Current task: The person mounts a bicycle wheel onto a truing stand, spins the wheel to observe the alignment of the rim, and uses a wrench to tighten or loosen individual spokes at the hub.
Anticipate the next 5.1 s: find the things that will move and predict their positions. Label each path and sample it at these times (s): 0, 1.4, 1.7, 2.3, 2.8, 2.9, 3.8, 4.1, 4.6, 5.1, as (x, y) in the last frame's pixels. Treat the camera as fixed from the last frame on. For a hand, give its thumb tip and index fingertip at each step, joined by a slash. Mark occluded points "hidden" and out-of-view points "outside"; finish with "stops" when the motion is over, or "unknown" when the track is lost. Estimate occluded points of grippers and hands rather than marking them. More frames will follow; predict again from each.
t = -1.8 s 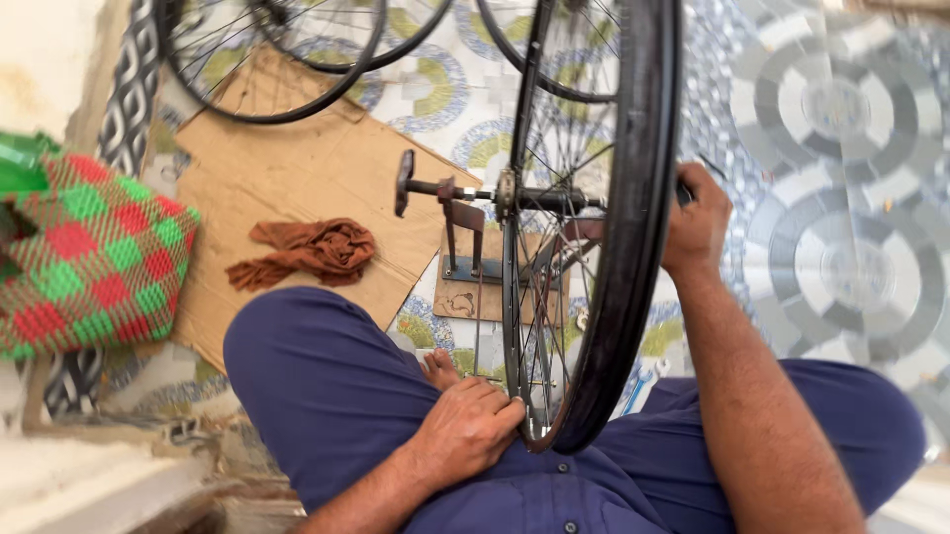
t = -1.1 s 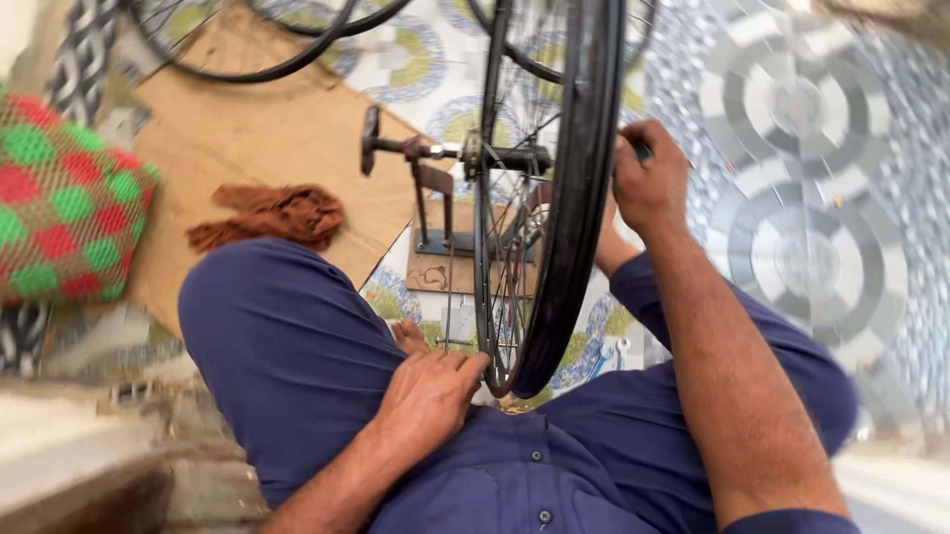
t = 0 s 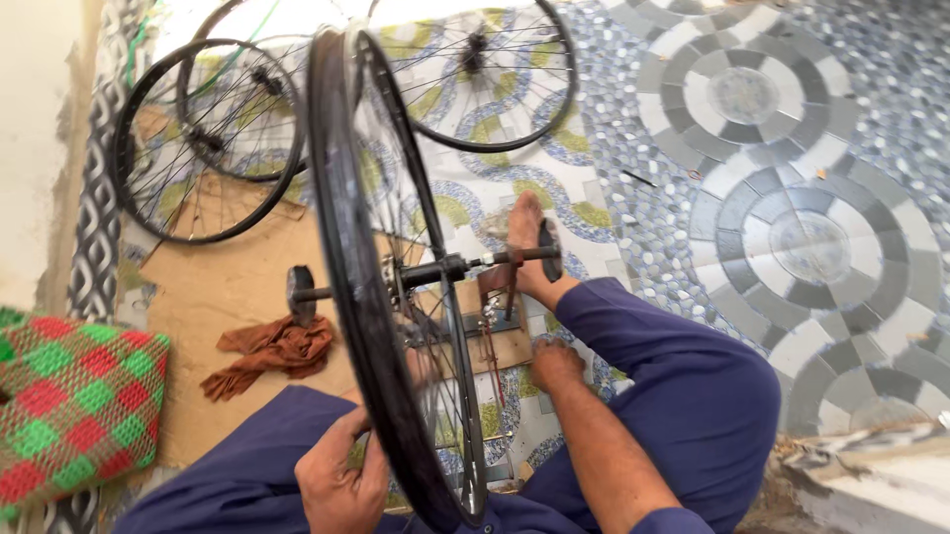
black spoked bicycle wheel with sprocket: (408, 277) (441, 272) (440, 272) (437, 274) (434, 278) (436, 276) (434, 258) (438, 257) (447, 253) (436, 257)
small round silver spoke wrench: hidden (483, 382) (480, 388) (490, 385) (472, 392) (464, 402) (422, 441) (416, 447) (412, 455) (350, 476)
left hand: (376, 425)/(373, 408) (447, 523)/(436, 489) (446, 524)/(435, 490) (449, 529)/(437, 496) (450, 528)/(438, 492) (430, 443)/(421, 414) (453, 405)/(459, 395) (453, 403)/(458, 393) (461, 402)/(461, 399) (476, 449)/(468, 428)
right hand: (543, 365)/(545, 354) (512, 382)/(519, 360) (512, 381)/(514, 362) (531, 380)/(525, 375) (517, 379)/(521, 363) (519, 385)/(517, 369) (506, 413)/(500, 400) (501, 421)/(498, 404) (500, 431)/(493, 416) (494, 494)/(495, 470)

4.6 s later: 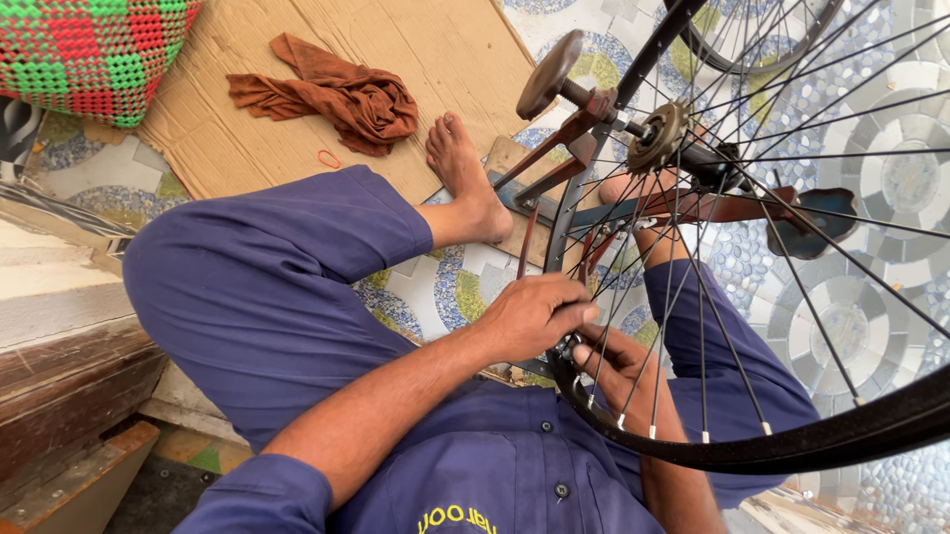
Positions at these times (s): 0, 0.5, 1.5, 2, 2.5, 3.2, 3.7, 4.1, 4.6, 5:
black spoked bicycle wheel with sprocket: (705, 163) (690, 158) (698, 157) (697, 166) (678, 160) (723, 168) (673, 168) (670, 165) (679, 161) (710, 156)
small round silver spoke wrench: (570, 347) (572, 349) (567, 332) (574, 338) (586, 388) (584, 313) hidden hidden hidden hidden
left hand: (594, 313)/(583, 306) (589, 365)/(582, 339) (570, 350)/(562, 316) (595, 350)/(571, 319) (578, 390)/(599, 364) (636, 463)/(629, 416) (523, 398)/(536, 374) (524, 394)/(537, 369) (530, 416)/(546, 387) (616, 478)/(607, 418)
right hand: (581, 351)/(575, 332) (569, 408)/(586, 390) (589, 423)/(598, 406) (571, 410)/(585, 388) (606, 444)/(626, 417) (580, 323)/(584, 299) (567, 357)/(564, 348) (568, 351)/(557, 360) (568, 348)/(560, 354) (577, 344)/(567, 343)

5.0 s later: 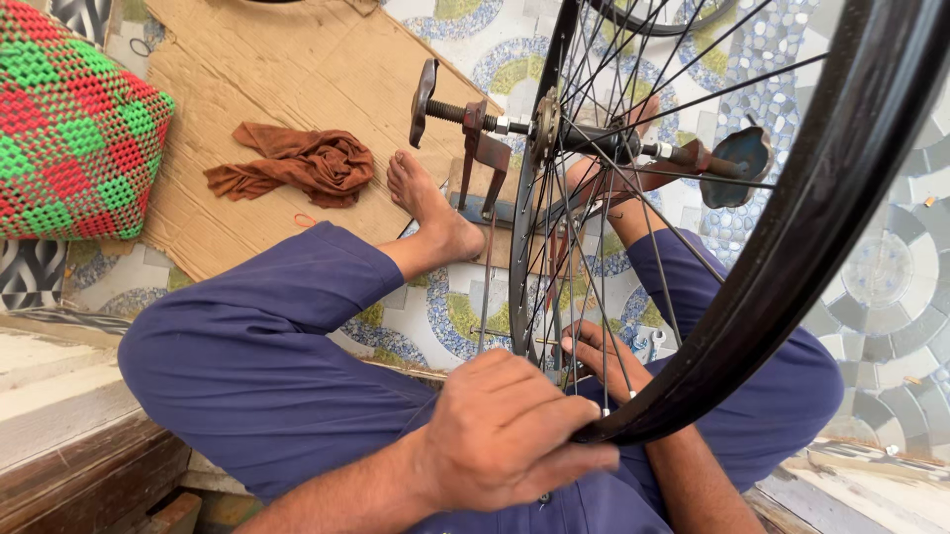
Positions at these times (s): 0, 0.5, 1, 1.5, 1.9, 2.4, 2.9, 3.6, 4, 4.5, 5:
small round silver spoke wrench: hidden hidden hidden (566, 336) (553, 332) (545, 334) (544, 335) (552, 335) (551, 365) (561, 388) (569, 367)
left hand: (592, 470)/(569, 413) (522, 411)/(524, 380) (523, 401)/(527, 375) (535, 302)/(531, 278) (538, 301)/(541, 286) (536, 299)/(539, 285) (538, 301)/(539, 285) (553, 329)/(533, 300) (566, 386)/(568, 371) (537, 390)/(578, 359) (559, 351)/(543, 330)
right hand: (572, 343)/(565, 343) (568, 337)/(557, 355) (568, 342)/(558, 350) (566, 331)/(567, 325) (556, 331)/(549, 310) (552, 342)/(551, 316) (551, 328)/(544, 316) (557, 388)/(564, 371) (576, 418)/(581, 405) (595, 432)/(610, 410) (587, 372)/(574, 339)

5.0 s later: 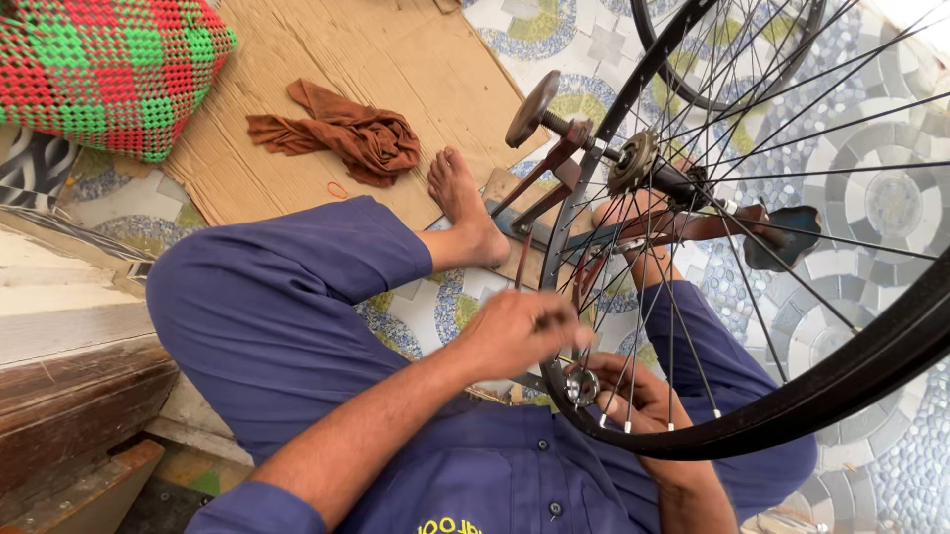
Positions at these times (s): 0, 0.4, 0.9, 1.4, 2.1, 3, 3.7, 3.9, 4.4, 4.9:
small round silver spoke wrench: (580, 386) (596, 362) (573, 360) (568, 365) (552, 317) (564, 355) (599, 342) (574, 357) (567, 357) (596, 391)
left hand: (586, 367)/(568, 345) (581, 336)/(580, 327) (577, 361)/(581, 341) (586, 369)/(568, 343) (567, 338)/(577, 323) (585, 362)/(563, 344) (605, 337)/(581, 266) (601, 333)/(582, 261) (601, 335)/(582, 265) (628, 346)/(584, 283)
right hand: (600, 394)/(587, 361) (609, 374)/(607, 344) (583, 383)/(583, 355) (565, 421)/(578, 404) (587, 429)/(597, 411) (577, 430)/(584, 407) (598, 343)/(599, 323) (578, 357)/(575, 337) (565, 362)/(563, 353) (618, 397)/(592, 333)

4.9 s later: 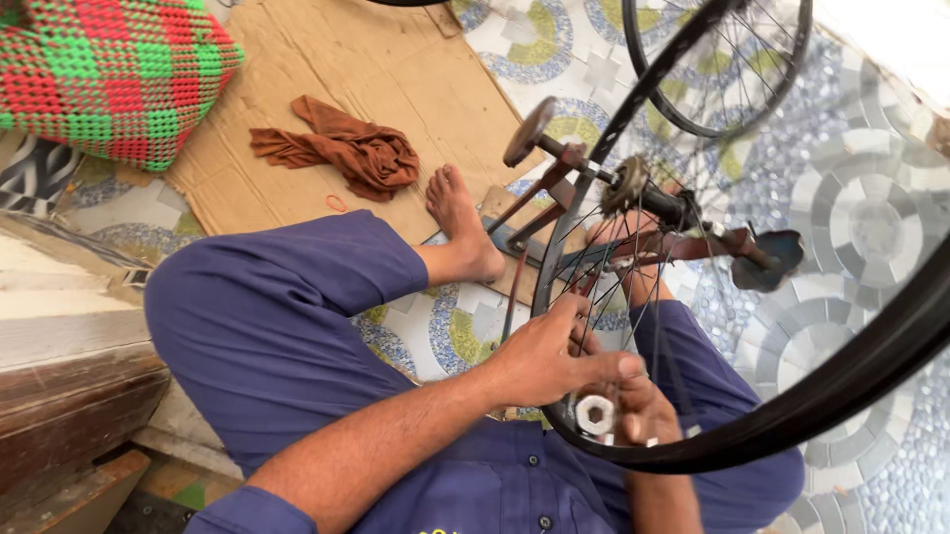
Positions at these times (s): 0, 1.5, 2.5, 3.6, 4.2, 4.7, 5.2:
small round silver spoke wrench: (595, 414) (560, 368) (551, 377) (589, 345) (564, 377) (567, 387) hidden
left hand: (630, 371)/(587, 305) (590, 340)/(581, 278) (589, 351)/(582, 300) (523, 430)/(534, 402) (564, 343)/(558, 335) (580, 359)/(580, 345) (582, 393)/(565, 358)
right hand: (617, 421)/(593, 355) (560, 369)/(557, 352) (538, 389)/(546, 363) (594, 350)/(598, 336) (579, 384)/(575, 358) (571, 393)/(572, 377) (565, 431)/(573, 415)

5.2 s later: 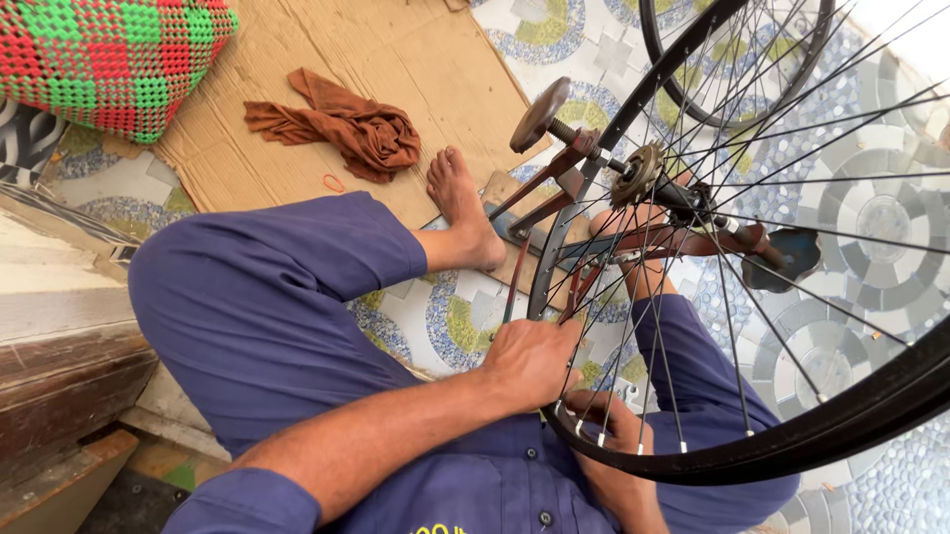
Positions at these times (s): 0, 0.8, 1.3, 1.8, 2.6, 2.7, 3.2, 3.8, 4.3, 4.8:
black spoked bicycle wheel with sprocket: (675, 196) (678, 193) (683, 181) (685, 193) (679, 182) (679, 177) (676, 198) (672, 191) (676, 196) (673, 186)
small round silver spoke wrench: hidden hidden (590, 394) (568, 366) (561, 359) (566, 369) (566, 371) (563, 372) (574, 382) (558, 374)
left hand: (581, 381)/(564, 345) (590, 393)/(565, 353) (577, 399)/(616, 380) (575, 374)/(567, 342) (581, 330)/(581, 319) (577, 345)/(576, 324) (586, 383)/(574, 351) (582, 391)/(572, 351) (577, 417)/(587, 382) (579, 317)/(569, 287)
right hand: (562, 419)/(571, 403) (553, 422)/(568, 410) (592, 437)/(597, 429) (582, 387)/(578, 364) (564, 367)/(575, 337) (566, 371)/(575, 342) (560, 431)/(573, 409) (561, 431)/(572, 411) (595, 434)/(597, 406) (574, 390)/(570, 352)

